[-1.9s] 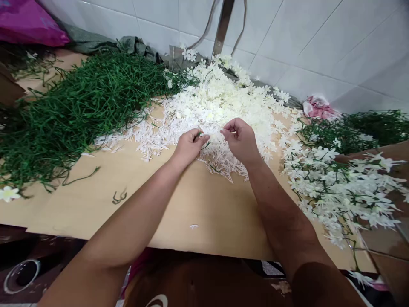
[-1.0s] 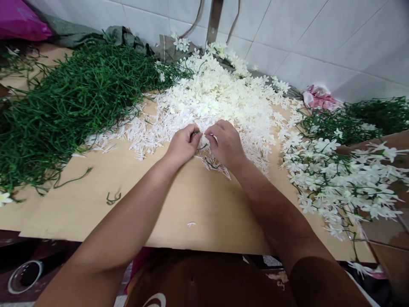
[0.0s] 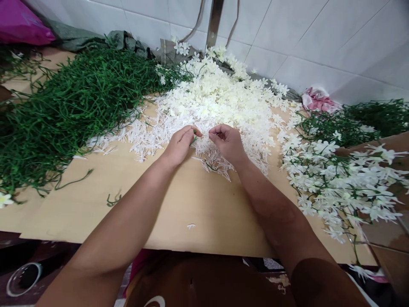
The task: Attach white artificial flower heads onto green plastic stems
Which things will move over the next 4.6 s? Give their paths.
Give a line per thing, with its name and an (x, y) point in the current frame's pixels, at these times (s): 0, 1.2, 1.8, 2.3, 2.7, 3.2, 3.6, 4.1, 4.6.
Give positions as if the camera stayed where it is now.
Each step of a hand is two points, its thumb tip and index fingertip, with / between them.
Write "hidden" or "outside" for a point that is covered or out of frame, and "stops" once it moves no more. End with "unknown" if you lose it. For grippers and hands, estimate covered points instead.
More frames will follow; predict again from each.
right hand: (207, 135)/(209, 136) (208, 138)/(210, 142) (204, 145)/(207, 146) (202, 145)/(205, 147) (204, 143)/(207, 144) (197, 141)/(207, 139) (202, 138)/(208, 140) (197, 141)/(205, 141) (200, 138)/(208, 145)

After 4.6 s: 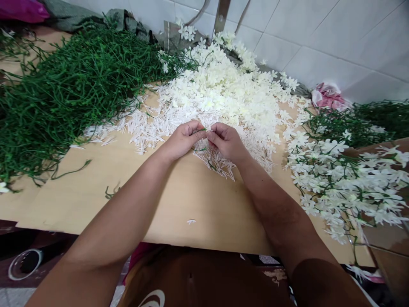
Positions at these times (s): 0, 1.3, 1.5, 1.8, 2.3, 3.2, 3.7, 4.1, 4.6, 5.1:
green plastic stem: (202, 139) (203, 144) (203, 144) (202, 147) (202, 149) stops
white artificial flower head: (207, 130) (207, 135) (208, 134) (207, 133) (207, 136) (210, 137) stops
left hand: (207, 133)/(203, 135) (208, 133)/(198, 143) (206, 134)/(199, 144) (206, 135)/(199, 144) (206, 137)/(199, 145) (207, 133)/(202, 144) (207, 138)/(201, 147) (208, 132)/(204, 144) (210, 135)/(202, 147) (214, 136)/(200, 148)
right hand: (204, 131)/(211, 139) (199, 136)/(214, 142) (200, 138)/(215, 142) (200, 141)/(213, 142) (199, 144)/(213, 143) (206, 140)/(212, 139) (207, 145)/(214, 143) (206, 139)/(213, 140) stops

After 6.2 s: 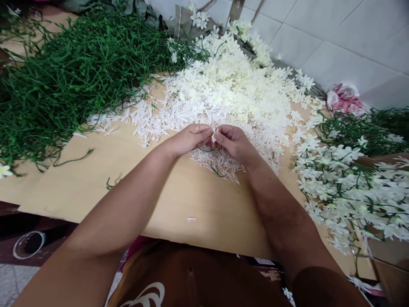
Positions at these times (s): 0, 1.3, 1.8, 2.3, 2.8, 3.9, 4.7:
green plastic stem: (208, 146) (211, 143) (217, 122) (188, 106) (195, 124) hidden (205, 132)
white artificial flower head: (214, 136) (215, 131) (229, 126) (181, 124) (189, 125) hidden hidden
small white flower piece: hidden hidden hidden hidden (235, 119) (224, 126) (217, 125)
left hand: (218, 131)/(203, 142) (221, 126)/(207, 141) (220, 122)/(217, 126) (195, 102)/(199, 109) (200, 115)/(202, 116) unknown
right hand: (212, 135)/(216, 143) (209, 134)/(217, 137) (229, 113)/(233, 126) (217, 135)/(218, 135) (237, 123)/(237, 119) (226, 126)/(228, 124) (219, 125)/(220, 126)

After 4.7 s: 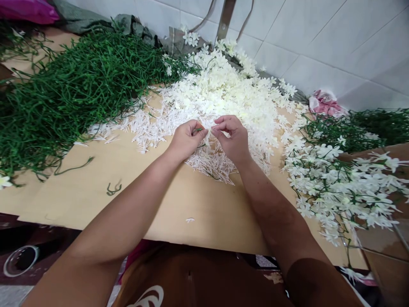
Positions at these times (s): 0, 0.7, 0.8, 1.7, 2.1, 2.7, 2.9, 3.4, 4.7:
green plastic stem: (199, 136) (201, 140) (202, 140) (200, 140) (201, 138) (201, 145) (201, 145) (201, 150) (198, 153)
right hand: (212, 130)/(213, 131) (212, 131)/(214, 132) (211, 132)/(214, 133) (209, 132)/(214, 134) (204, 134)/(211, 129) (212, 131)/(217, 133) (212, 130)/(218, 132) (209, 132)/(217, 134) (203, 142)/(210, 142)

